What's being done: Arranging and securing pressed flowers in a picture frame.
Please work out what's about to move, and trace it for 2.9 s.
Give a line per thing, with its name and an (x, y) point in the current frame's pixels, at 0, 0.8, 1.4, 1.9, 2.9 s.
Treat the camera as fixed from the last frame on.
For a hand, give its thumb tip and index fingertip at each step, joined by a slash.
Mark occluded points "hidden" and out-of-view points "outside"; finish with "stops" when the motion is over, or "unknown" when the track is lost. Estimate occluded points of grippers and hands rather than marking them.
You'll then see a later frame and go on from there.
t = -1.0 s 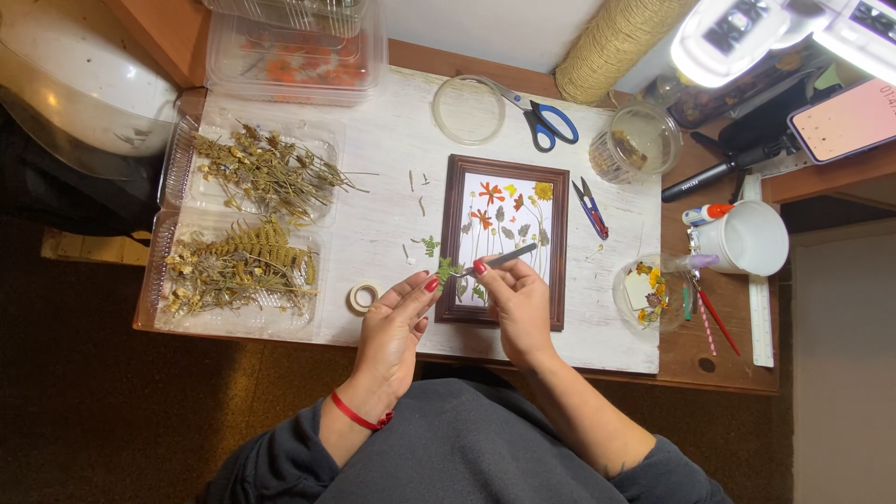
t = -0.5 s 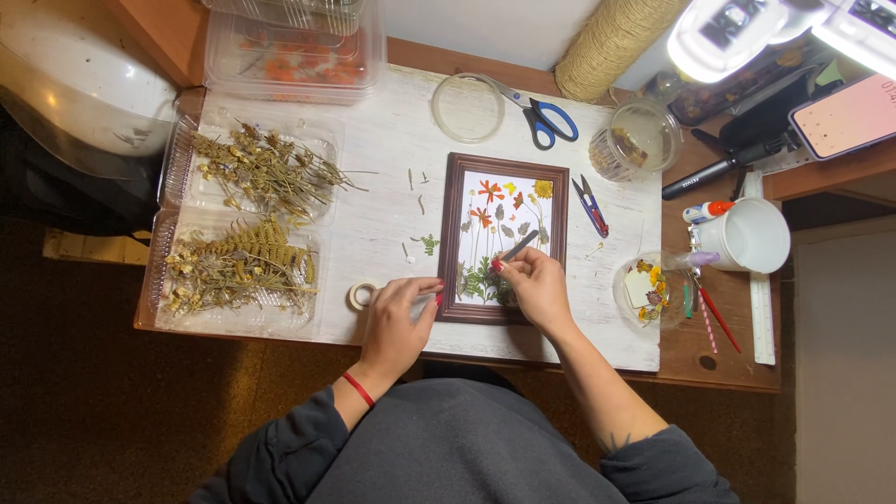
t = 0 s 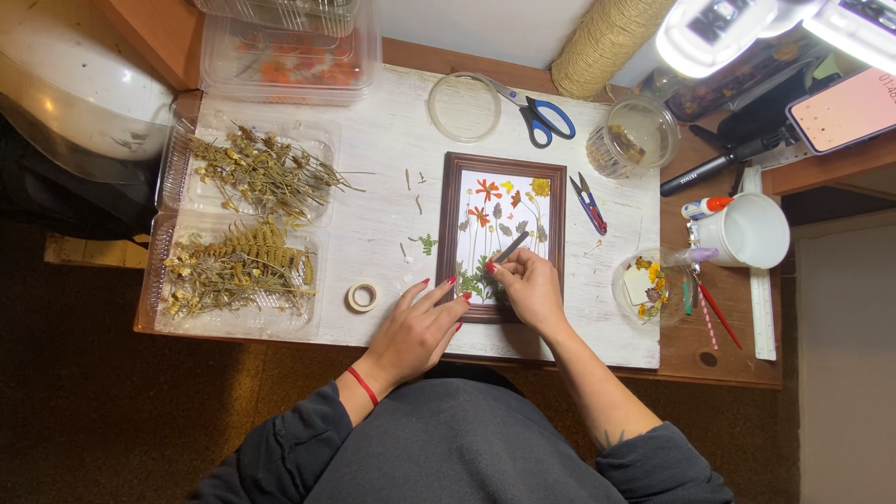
dark metal tweezers: (507, 252) (510, 252) (477, 289) (472, 288) (483, 289)
left hand: (456, 325)/(465, 303) (463, 333)/(466, 304) (462, 334)/(466, 305) (460, 337)/(465, 304) (412, 327)/(415, 314)
right hand: (493, 268)/(494, 265) (496, 266)/(499, 264) (482, 306)/(490, 299) (477, 305)/(483, 295) (484, 310)/(491, 310)

